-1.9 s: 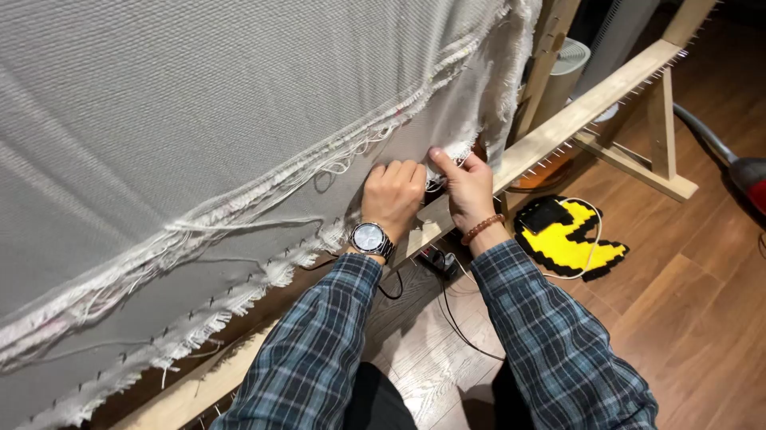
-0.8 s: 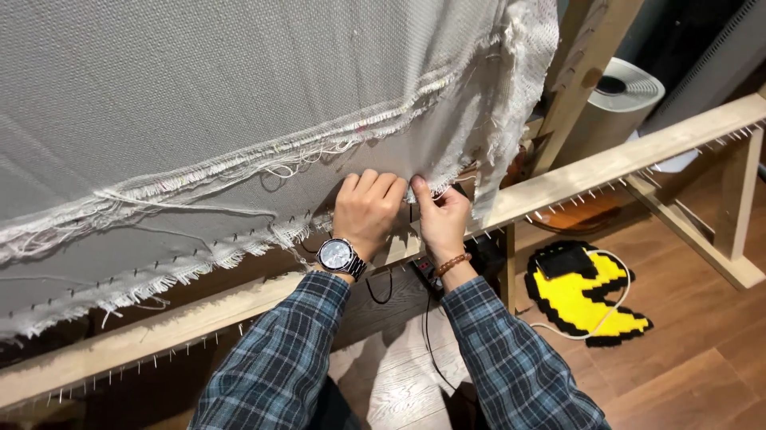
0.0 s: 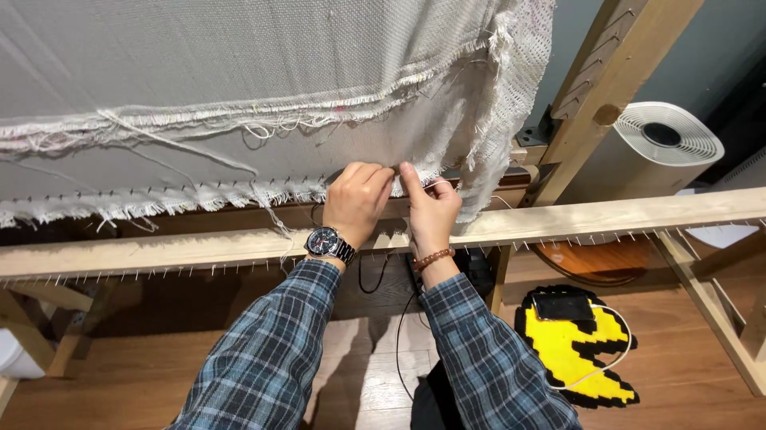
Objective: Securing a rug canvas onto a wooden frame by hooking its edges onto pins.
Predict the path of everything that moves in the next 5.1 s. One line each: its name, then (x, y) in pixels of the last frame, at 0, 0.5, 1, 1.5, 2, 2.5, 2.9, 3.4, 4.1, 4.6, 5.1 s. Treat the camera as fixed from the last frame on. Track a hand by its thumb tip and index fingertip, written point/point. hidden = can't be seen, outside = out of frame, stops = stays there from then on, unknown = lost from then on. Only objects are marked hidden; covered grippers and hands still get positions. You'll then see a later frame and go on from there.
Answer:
gray-white rug canvas with frayed edges: (263, 96) (262, 95) (276, 89) (274, 90) (277, 95) (286, 97) (287, 96) (289, 97) (292, 100) (298, 95) (290, 76)
left hand: (387, 179)/(392, 173) (388, 178)/(390, 173) (387, 177)/(389, 173) (387, 176)/(389, 170) (400, 172)/(401, 167) (401, 173)/(400, 169) (400, 172)/(401, 169) (417, 174)/(419, 168) (418, 172)/(417, 168) (418, 172)/(417, 169) (427, 177)/(428, 170)
right hand: (403, 167)/(411, 189) (402, 171)/(408, 196) (414, 181)/(419, 215) (412, 177)/(415, 209) (414, 170)/(420, 204) (423, 185)/(419, 196) (428, 183)/(426, 187) (433, 171)/(438, 181) (440, 166)/(437, 189) (446, 175)/(443, 184) (456, 180)/(448, 205)

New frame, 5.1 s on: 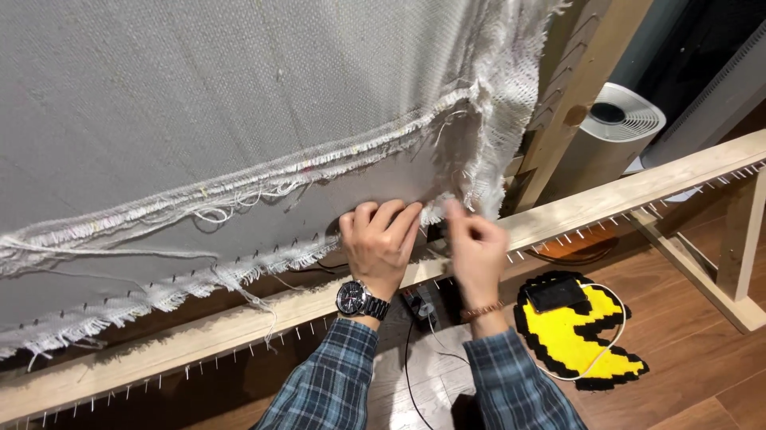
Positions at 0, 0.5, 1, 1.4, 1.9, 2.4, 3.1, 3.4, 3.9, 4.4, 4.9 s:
gray-white rug canvas with frayed edges: (239, 137) (247, 121) (240, 129) (242, 134) (256, 139) (262, 142) (256, 149) (258, 152) (262, 151) (260, 149) (254, 151)
left hand: (416, 215)/(415, 207) (420, 211)/(418, 207) (420, 211)/(418, 205) (421, 211)/(420, 204) (413, 217)/(417, 206) (420, 210)/(420, 207) (418, 209)/(418, 205) (417, 210)/(416, 205) (417, 210)/(416, 207) (416, 211)/(415, 206) (428, 212)/(430, 202)
right hand: (447, 211)/(444, 239) (508, 132)/(505, 156) (474, 174)/(499, 177) (478, 195)/(480, 192) (447, 233)/(457, 246) (503, 199)/(499, 201) (437, 214)/(444, 226) (426, 208)/(435, 226) (443, 208)/(441, 230) (436, 200)/(431, 206) (437, 203)/(440, 204)

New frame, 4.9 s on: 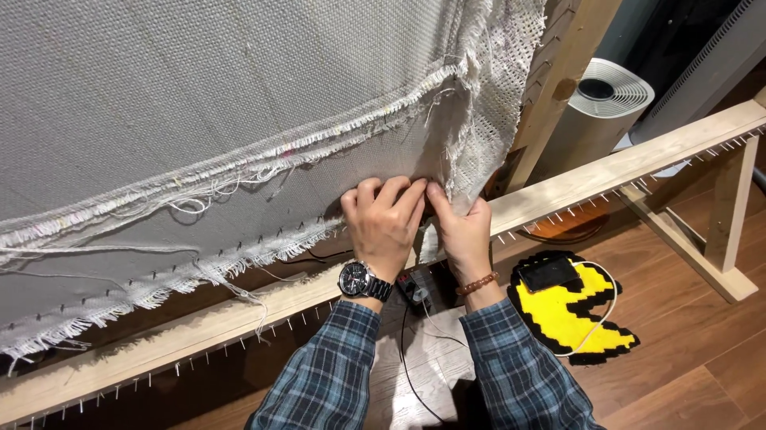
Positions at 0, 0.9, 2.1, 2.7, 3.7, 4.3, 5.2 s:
gray-white rug canvas with frayed edges: (233, 137) (239, 138) (251, 134) (237, 130) (250, 129) (247, 126) (224, 103)
left hand: (418, 194)/(420, 184) (422, 189)/(421, 185) (434, 185)/(430, 180) (444, 184)/(447, 173) (454, 181)/(450, 174) (457, 178)/(458, 170) (450, 184)/(451, 177)
right hand: (427, 185)/(430, 187) (436, 179)/(436, 194) (457, 184)/(459, 201) (451, 179)/(453, 190) (472, 184)/(469, 197) (467, 179)/(463, 188) (477, 165)/(484, 154)

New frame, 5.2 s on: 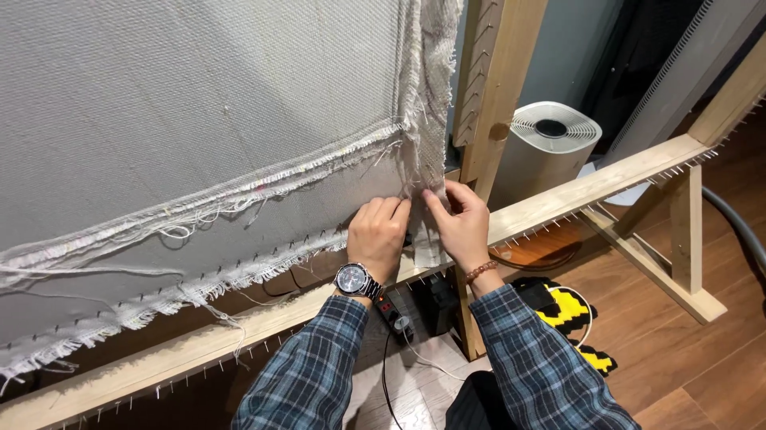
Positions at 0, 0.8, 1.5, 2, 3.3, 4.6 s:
gray-white rug canvas with frayed edges: (209, 146) (181, 134) (171, 139) (172, 145) hidden hidden
left hand: (406, 210)/(406, 204) (400, 212)/(407, 205) (390, 214)/(389, 214) (382, 218)/(383, 216) unknown
right hand: (426, 193)/(430, 184) (430, 198)/(439, 211) (411, 209)/(437, 215) (426, 217)/(452, 225) outside unknown

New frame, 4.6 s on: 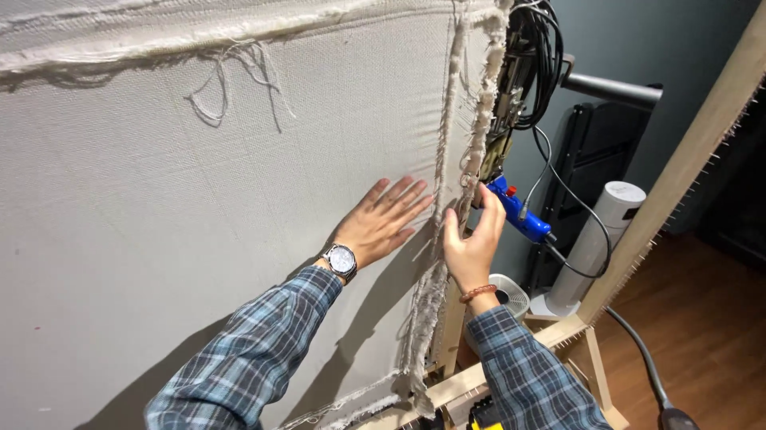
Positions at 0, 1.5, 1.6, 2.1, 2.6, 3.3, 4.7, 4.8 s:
gray-white rug canvas with frayed edges: (233, 209) (304, 227) (309, 224) (309, 213) (307, 214) (317, 223) (308, 230) (305, 230)
left hand: (416, 228)/(434, 194) (470, 207)/(465, 211) (469, 205)/(465, 210) (465, 209)/(461, 212) (465, 208)/(462, 208) (470, 205)/(468, 202) stops
right hand: (450, 211)/(482, 186) (462, 237)/(457, 233) (464, 235)/(462, 232) (471, 230)/(468, 229) (466, 227)/(464, 226) (464, 226)/(461, 227) (466, 221)/(465, 218) (465, 222)/(466, 220)

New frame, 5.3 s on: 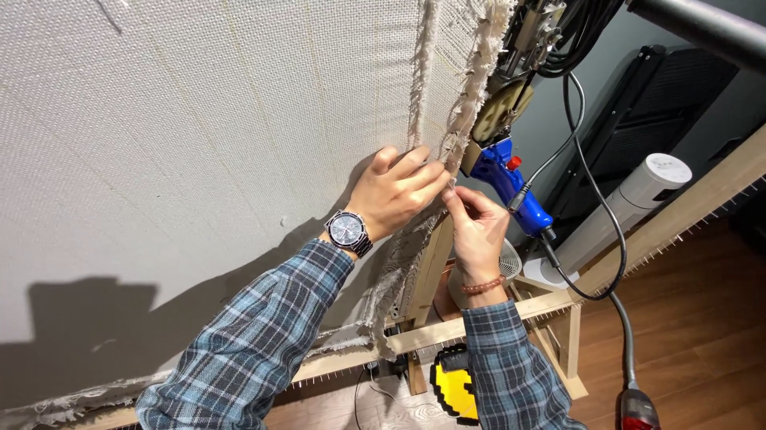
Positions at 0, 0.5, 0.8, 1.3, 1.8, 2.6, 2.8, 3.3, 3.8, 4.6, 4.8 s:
gray-white rug canvas with frayed edges: (215, 183) (221, 190) (224, 192) (218, 188) (220, 184) (227, 188) (225, 185) (225, 182) (225, 184) (232, 197) (230, 198)
left hand: (436, 178)/(444, 176) (437, 189)/(438, 185) (438, 188)/(439, 190) (434, 189)/(438, 190) (424, 193)/(437, 193) (434, 202)/(437, 201) (434, 201)/(438, 201) (430, 201)/(437, 201) (421, 201)/(438, 196) (432, 210)/(436, 209) (434, 210)/(435, 211)
right hand: (446, 192)/(449, 189) (447, 193)/(446, 189) (444, 203)/(445, 196) (448, 198)/(447, 194) (447, 201)/(447, 195) (439, 215)/(438, 212) (445, 211)/(444, 208) (445, 206)/(447, 203) (443, 206)/(445, 205) (434, 223)/(440, 216) (437, 225)/(435, 220)

